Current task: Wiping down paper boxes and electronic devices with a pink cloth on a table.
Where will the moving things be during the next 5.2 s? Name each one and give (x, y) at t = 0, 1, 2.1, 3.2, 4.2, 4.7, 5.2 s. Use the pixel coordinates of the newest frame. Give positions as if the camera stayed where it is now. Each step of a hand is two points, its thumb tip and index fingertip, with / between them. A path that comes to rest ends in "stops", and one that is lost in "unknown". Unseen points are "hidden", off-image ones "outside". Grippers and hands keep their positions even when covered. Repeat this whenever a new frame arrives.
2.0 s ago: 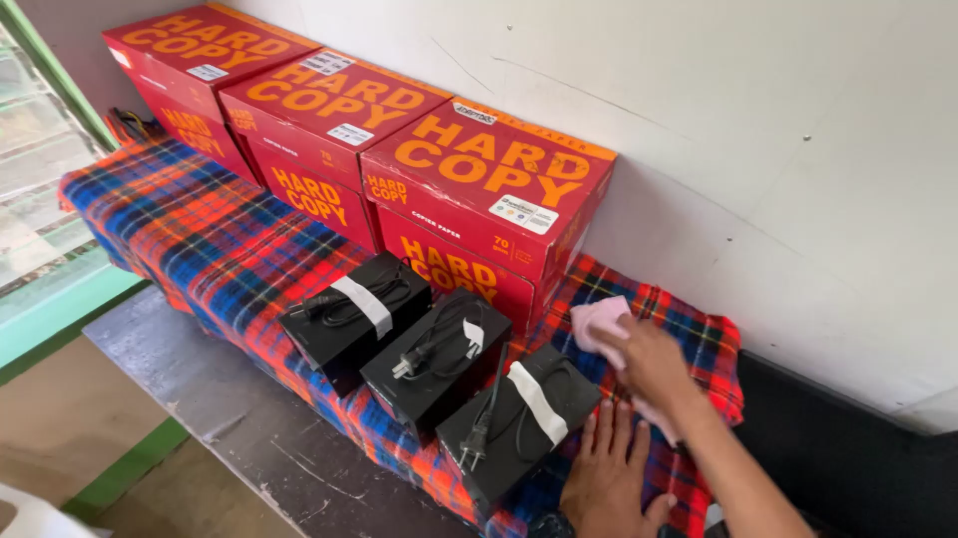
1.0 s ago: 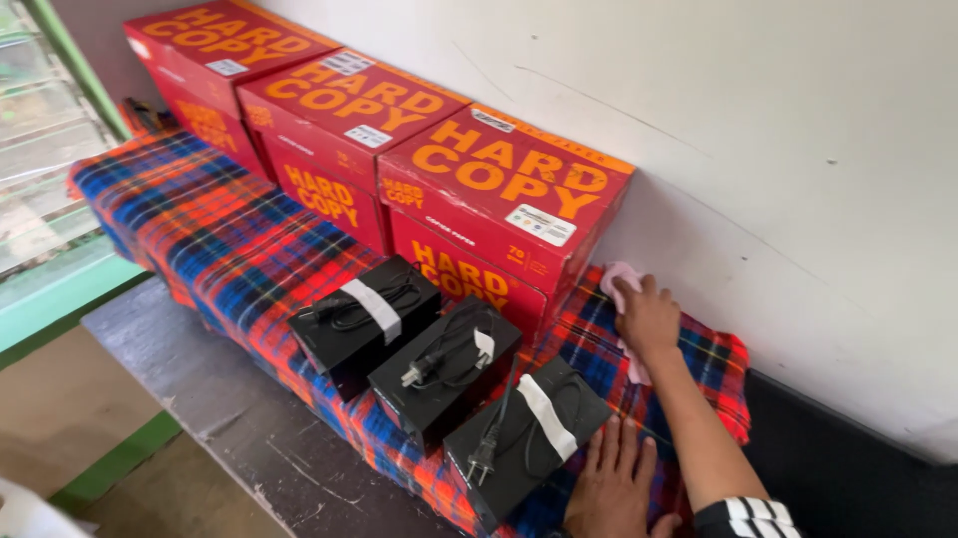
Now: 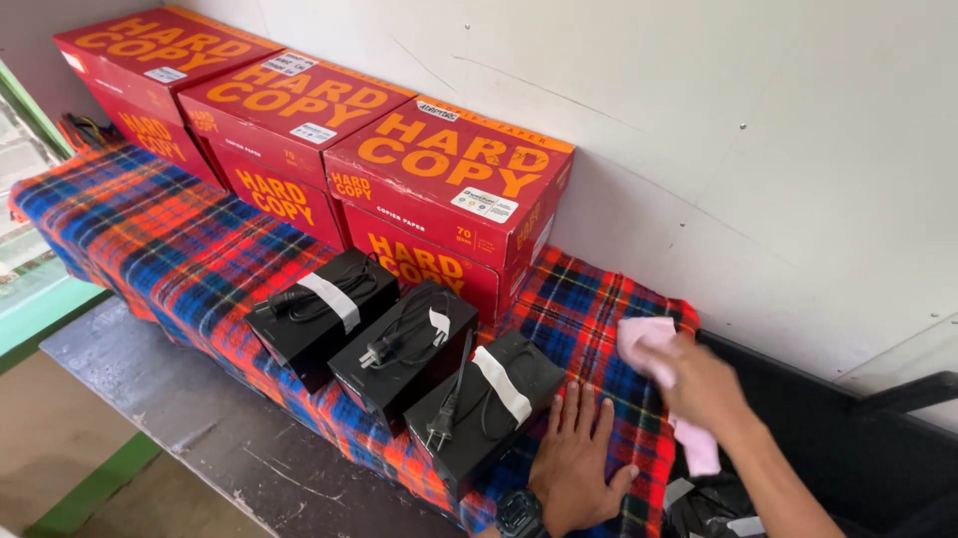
pink cloth: (648, 347) (589, 344) (587, 273) (718, 330) (720, 397) hidden hidden
left hand: (633, 472)/(602, 400) (629, 478)/(598, 406) (635, 474)/(600, 408) (634, 473)/(605, 402) (636, 465)/(604, 396) (638, 484)/(608, 410) outside/(442, 501)
right hand: (668, 375)/(637, 351) (601, 373)/(582, 347) (588, 293)/(581, 265) (721, 346)/(719, 316) (723, 444)/(725, 406) (805, 515)/(802, 494) unknown

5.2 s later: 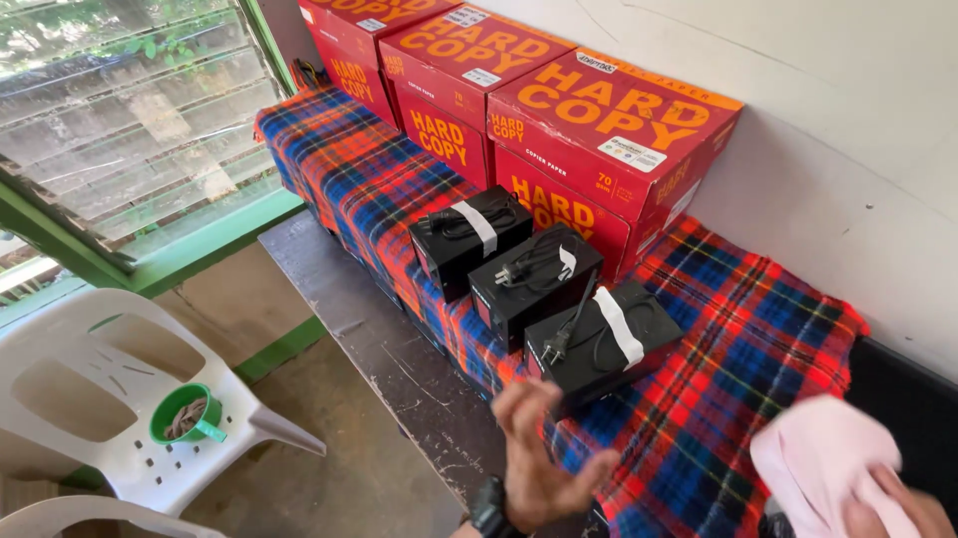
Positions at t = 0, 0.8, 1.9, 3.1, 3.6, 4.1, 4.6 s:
pink cloth: hidden (703, 373) (687, 281) (673, 291) (682, 304) (638, 304) (641, 265)
black voltage regulator with taped cord: (602, 342) (640, 325) (609, 331) (612, 344) (608, 338) (591, 350) (611, 341)
left hand: (616, 457)/(555, 393) (664, 384)/(635, 277) (627, 360)/(639, 331) (635, 371)/(632, 360) (633, 365)/(635, 355) (629, 373)/(629, 363) (631, 371)/(625, 360)

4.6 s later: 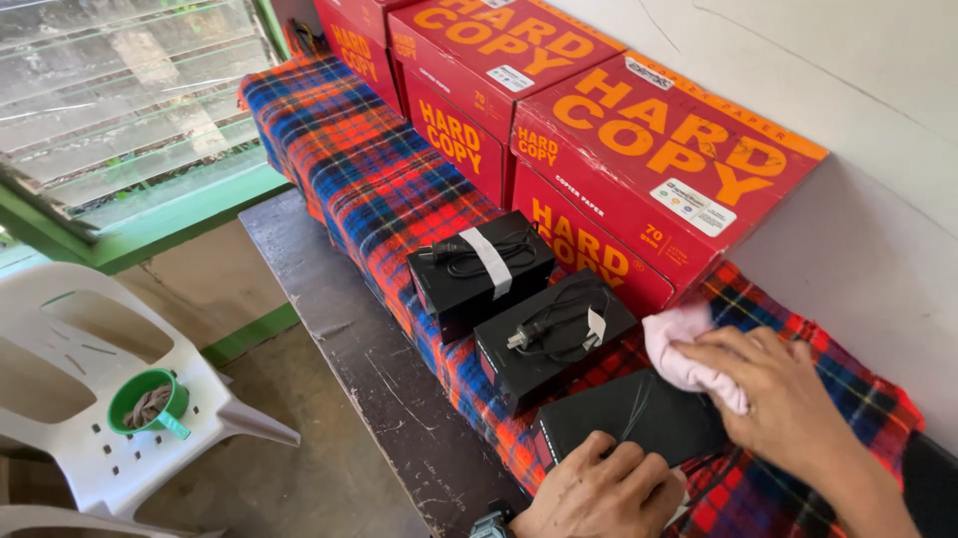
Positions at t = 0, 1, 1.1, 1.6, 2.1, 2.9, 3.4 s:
pink cloth: (686, 350) (688, 383) (660, 383) (694, 389) (814, 491) (690, 391) (734, 395)
black voltage regulator with taped cord: (632, 426) (604, 429) (594, 427) (614, 423) (666, 427) (637, 459) (646, 464)
left hand: (663, 503)/(656, 486) (657, 502)/(652, 493) (655, 500)/(647, 492) (652, 499)/(656, 481) (663, 489)/(669, 466) (624, 525)/(630, 412) (600, 481)/(644, 432)
right hand: (705, 401)/(662, 360) (722, 450)/(675, 395) (699, 455)/(654, 403) (734, 447)/(680, 405) (858, 496)/(877, 461) (695, 441)/(656, 395) (753, 428)/(743, 372)

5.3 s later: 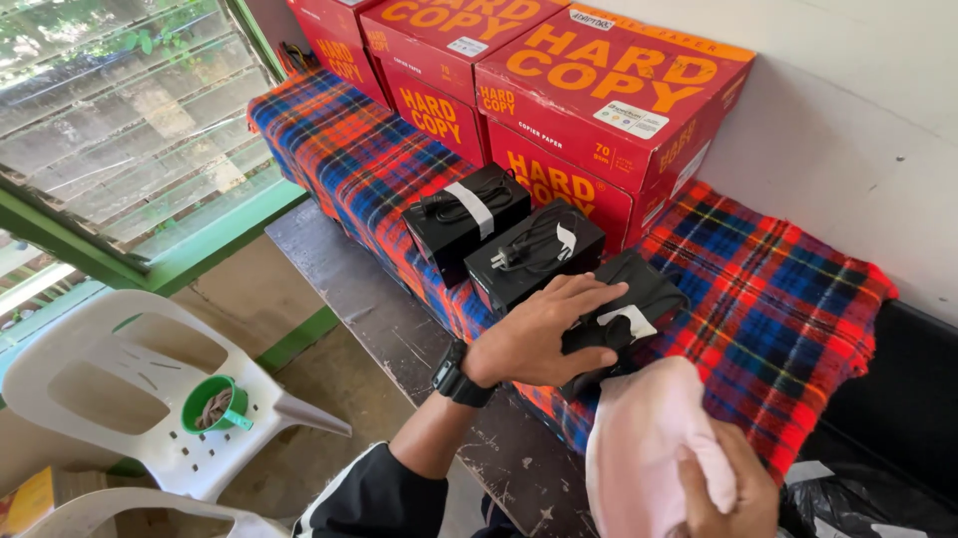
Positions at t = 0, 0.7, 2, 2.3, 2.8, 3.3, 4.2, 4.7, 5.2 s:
pink cloth: (651, 448) (637, 442) (511, 319) (596, 280) (617, 341) (573, 378) (610, 396) (572, 383) (569, 377)
black voltage regulator with taped cord: (621, 317) (633, 329) (652, 340) (670, 348) (665, 324) (663, 330) (657, 324) stops
left hand: (607, 365)/(624, 286) (605, 326)/(609, 297) (528, 347)/(490, 289) (606, 320)/(580, 248) (615, 390)/(617, 327) (580, 413)/(579, 366) (594, 461)/(628, 401) (579, 395)/(576, 352) (568, 381)/(580, 343)
right hand: (684, 534)/(694, 500) (651, 409)/(672, 366) (639, 345)/(654, 300) (673, 339)/(689, 302) (666, 343)/(682, 304) (668, 340)/(683, 302) (670, 339)/(686, 301) (611, 349)/(667, 295) (612, 363)/(675, 296)

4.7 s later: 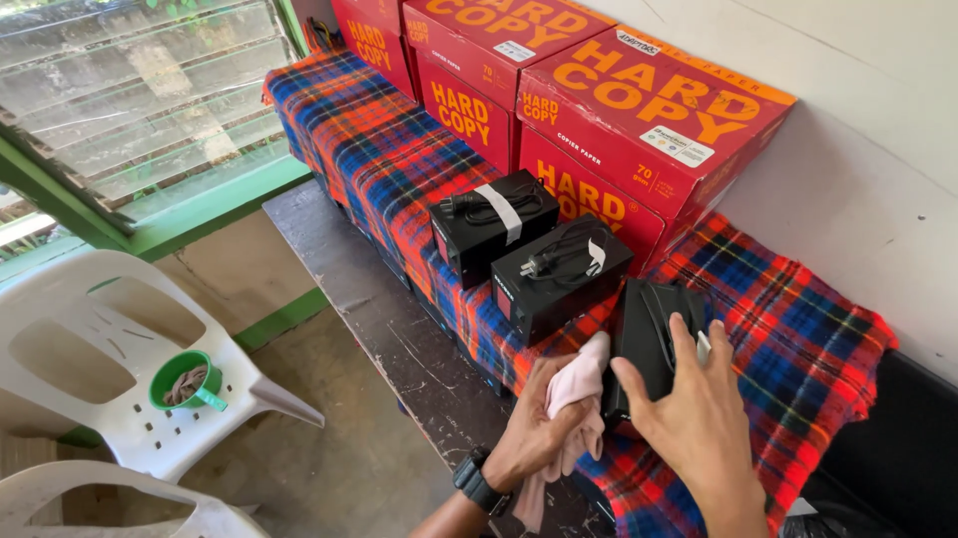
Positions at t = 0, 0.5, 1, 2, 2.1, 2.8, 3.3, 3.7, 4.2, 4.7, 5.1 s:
pink cloth: (576, 392) (574, 386) (566, 389) (554, 337) (554, 336) (553, 345) (599, 346) (741, 433) (688, 413) (924, 532) (817, 467)
black voltage regulator with taped cord: (656, 347) (654, 341) (649, 348) (718, 232) (718, 230) (715, 230) (719, 242) stops
black voltage regulator with taped cord: (560, 275) (560, 275) (560, 275) (560, 275) (560, 275) (560, 275) (560, 275) (560, 275) (553, 284) (667, 359) (676, 382)
left hand: (583, 404)/(581, 361) (574, 390)/(586, 352) (557, 365)/(572, 345) (550, 340)/(565, 325) (547, 341)/(567, 325) (546, 351)/(577, 324) (578, 382)/(581, 319) (543, 326)/(471, 252) (560, 318)/(505, 263) (667, 408)/(613, 318) (676, 433)/(626, 339)
right hand: (621, 362)/(678, 312) (620, 375)/(685, 313) (620, 382)/(685, 319) (683, 218)/(757, 206) (675, 211)/(750, 203) (688, 206)/(754, 190) (601, 396)/(630, 341) (764, 448)/(770, 424) (663, 440)/(696, 409) outside (814, 483)/(855, 446)

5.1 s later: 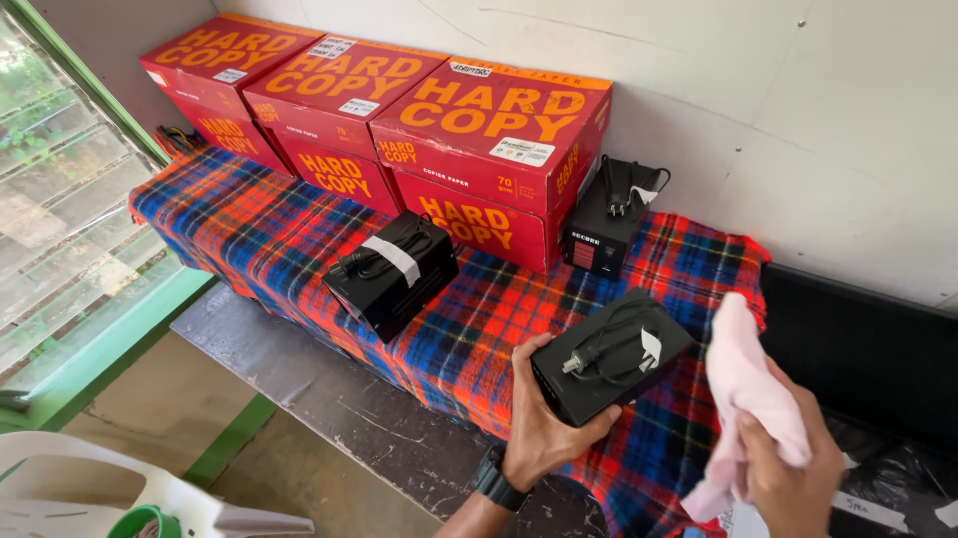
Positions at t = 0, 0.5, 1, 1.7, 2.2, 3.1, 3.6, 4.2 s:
pink cloth: (745, 396) (695, 385) (720, 308) (634, 307) (701, 273) (614, 309) (617, 294) (696, 325)
black voltage regulator with taped cord: (611, 359) (632, 348) (626, 353) (616, 360) (624, 353) (616, 362) (613, 353) (618, 351)
left hand: (613, 409)/(545, 334) (643, 387)/(608, 312) (634, 395)/(645, 371) (622, 395)/(633, 378) (617, 390)/(626, 377) (614, 385)/(623, 369) stops
right hand: (747, 412)/(768, 365) (701, 372)/(711, 338) (737, 312)/(737, 254) (661, 348)/(601, 313) (730, 324)/(694, 283) (662, 353)/(607, 322) (604, 307)/(588, 295) (707, 331)/(699, 298)

